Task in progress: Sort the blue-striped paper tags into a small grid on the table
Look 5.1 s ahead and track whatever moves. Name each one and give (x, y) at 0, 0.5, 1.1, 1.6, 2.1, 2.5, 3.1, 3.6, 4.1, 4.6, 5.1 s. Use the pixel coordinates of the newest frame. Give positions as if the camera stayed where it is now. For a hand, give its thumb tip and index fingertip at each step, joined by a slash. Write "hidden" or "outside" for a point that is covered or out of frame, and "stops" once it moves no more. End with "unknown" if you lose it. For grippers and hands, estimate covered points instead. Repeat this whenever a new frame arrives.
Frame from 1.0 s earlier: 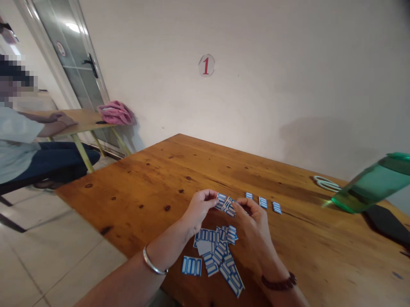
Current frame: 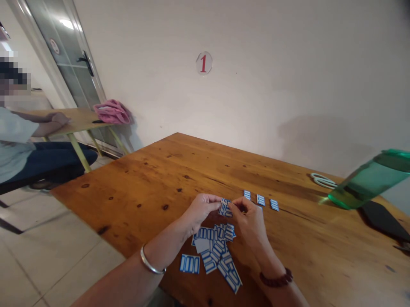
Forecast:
small stack of blue-striped paper tags: (224, 206) (224, 204) (210, 189) (204, 185) (202, 185) (202, 185) (202, 184) (199, 194) (204, 250) (231, 270) (232, 276)
blue-striped paper tag: (190, 263) (190, 263) (190, 263) (190, 263) (190, 263) (190, 263) (190, 263) (188, 272) (225, 306) (255, 282) (246, 280)
left hand: (229, 206)/(231, 207) (234, 208)/(228, 204) (215, 190)/(213, 188) (204, 186)/(205, 183) (203, 186)/(203, 183) (204, 185)/(202, 183) (207, 183)/(204, 182) (202, 196)/(201, 192) (213, 254)/(213, 248) (244, 274)/(242, 266) (246, 279)/(244, 271)
right hand: (229, 202)/(231, 209) (228, 202)/(229, 208) (226, 208)/(221, 206) (218, 222)/(208, 219) (220, 221)/(216, 227) (221, 226)/(204, 219) (207, 257)/(197, 245) (183, 291)/(180, 265) outside/(223, 288) (256, 284)/(257, 255) (250, 280)/(249, 284)

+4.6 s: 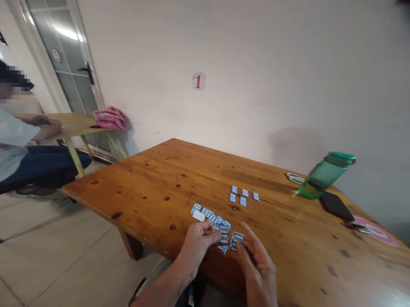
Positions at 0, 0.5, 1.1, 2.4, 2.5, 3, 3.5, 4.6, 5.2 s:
small stack of blue-striped paper tags: (220, 233) (221, 237) (220, 237) (220, 237) (220, 237) (220, 237) (221, 239) (229, 206) (228, 209)
blue-striped paper tag: (237, 242) (231, 240) (226, 241) (224, 239) (223, 239) hidden hidden hidden hidden
left hand: (228, 231)/(228, 231) (230, 236)/(229, 235) (229, 239)/(228, 238) (226, 238)/(231, 237) (226, 238)/(231, 234) (225, 237)/(225, 222) (224, 237)/(222, 239) (214, 214)/(220, 199) (216, 223)/(226, 204)
right hand: (237, 243)/(240, 227) (233, 240)/(233, 246) (229, 237)/(230, 245) (225, 236)/(225, 236) (225, 236)/(224, 234) (224, 238)/(221, 237) (221, 239)/(220, 245) (234, 207)/(228, 209) (232, 209)/(228, 212)

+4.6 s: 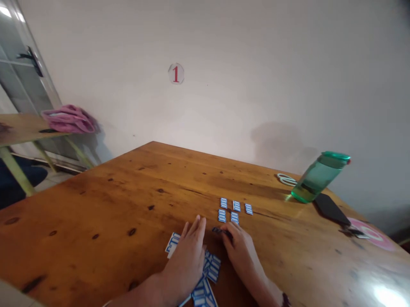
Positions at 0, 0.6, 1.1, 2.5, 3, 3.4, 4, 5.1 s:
small stack of blue-striped paper tags: (218, 230) (217, 236) (216, 235) (213, 239) (216, 235) (256, 218) (249, 220) (249, 221)
left hand: (199, 246)/(206, 222) (201, 259)/(214, 228) (203, 259)/(213, 229) (210, 235)/(213, 239) (205, 229)/(211, 230) (194, 213)/(198, 212) (194, 213)/(197, 212) (188, 211)/(192, 209)
right hand: (224, 232)/(217, 236) (222, 234)/(217, 239) (222, 235)/(217, 241) (216, 235)/(217, 242) (222, 232)/(223, 241) (260, 217)/(263, 224) (253, 220)/(252, 226) (253, 221)/(251, 225)

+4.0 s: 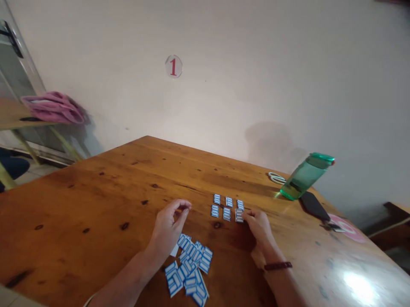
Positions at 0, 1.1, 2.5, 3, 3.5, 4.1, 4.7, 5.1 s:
blue-striped paper tag: (173, 278) (173, 278) (167, 275) (158, 275) (157, 275) (157, 275) (191, 255) (211, 235)
left hand: (188, 208)/(191, 207) (182, 206)/(186, 204) outside/(178, 287) (151, 280)/(158, 263) (152, 275)/(159, 267) (155, 257)/(163, 256) (184, 244)/(183, 238) (163, 227)/(171, 222)
right hand: (244, 215)/(242, 221) (243, 216)/(242, 220) (196, 260)/(189, 268) (194, 264)/(191, 273) (195, 262)/(189, 269) (196, 254)/(189, 260) (193, 256)/(195, 257) (211, 228)/(212, 233)

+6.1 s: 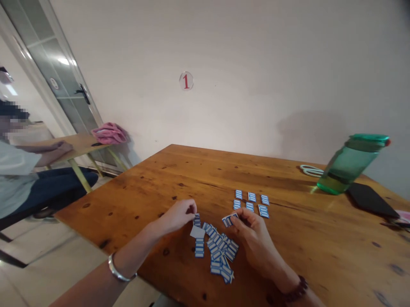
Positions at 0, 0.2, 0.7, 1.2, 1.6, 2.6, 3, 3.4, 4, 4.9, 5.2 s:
blue-striped paper tag: (229, 219) (231, 217) (239, 216) (238, 218) (238, 217) (238, 217) (236, 221) hidden hidden hidden hidden
blue-striped paper tag: (197, 220) (201, 207) (222, 202) (231, 213) (231, 213) (236, 215) (235, 217) (219, 199) (202, 192) stops
left hand: (193, 215)/(195, 216) (200, 205)/(200, 202) (225, 202)/(224, 199) (236, 213)/(239, 211) (238, 212)/(240, 212) (243, 215)/(247, 218) (237, 219)/(239, 206) (226, 198)/(223, 199) (206, 191)/(203, 190) (206, 194)/(204, 192) (206, 196)/(205, 193)
right hand: (230, 216)/(231, 222) (233, 213)/(231, 217) (239, 211)/(235, 210) (239, 212)/(239, 208) (239, 212)/(240, 209) (238, 212)/(239, 209) (235, 214)/(237, 219) (235, 217)/(230, 215) (215, 251)/(206, 249) (225, 248)/(216, 237) (227, 251)/(220, 245)

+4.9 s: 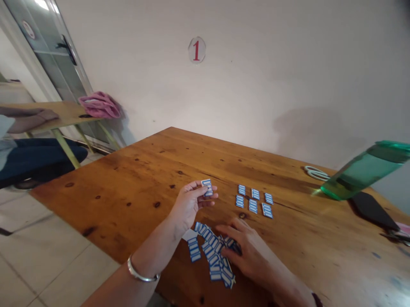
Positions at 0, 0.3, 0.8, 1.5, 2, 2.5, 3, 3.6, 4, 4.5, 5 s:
blue-striped paper tag: (207, 188) (207, 188) (211, 191) (230, 211) (230, 212) (229, 209) (235, 211) (237, 212) (237, 213) (214, 192) (214, 193)
blue-striped paper tag: (229, 242) (229, 242) (229, 233) (243, 214) (243, 210) (251, 209) (241, 213) (241, 213) (239, 213) hidden hidden
left hand: (210, 187)/(208, 185) (209, 189)/(208, 186) (213, 192)/(213, 190) (235, 210)/(236, 212) (236, 211)/(234, 212) (237, 209)/(235, 210) (245, 213)/(245, 214) (247, 213)/(251, 214) (246, 213)/(249, 217) (219, 190)/(220, 189) (217, 191)/(219, 189)
right hand: (225, 246)/(215, 234) (226, 249)/(220, 243) (231, 226)/(228, 224) (246, 210)/(246, 211) (245, 211)/(242, 200) (252, 209)/(252, 213) (241, 212)/(245, 220) (240, 214)/(245, 222) (239, 215)/(242, 223) (227, 238)/(226, 240) (221, 245)/(221, 243)

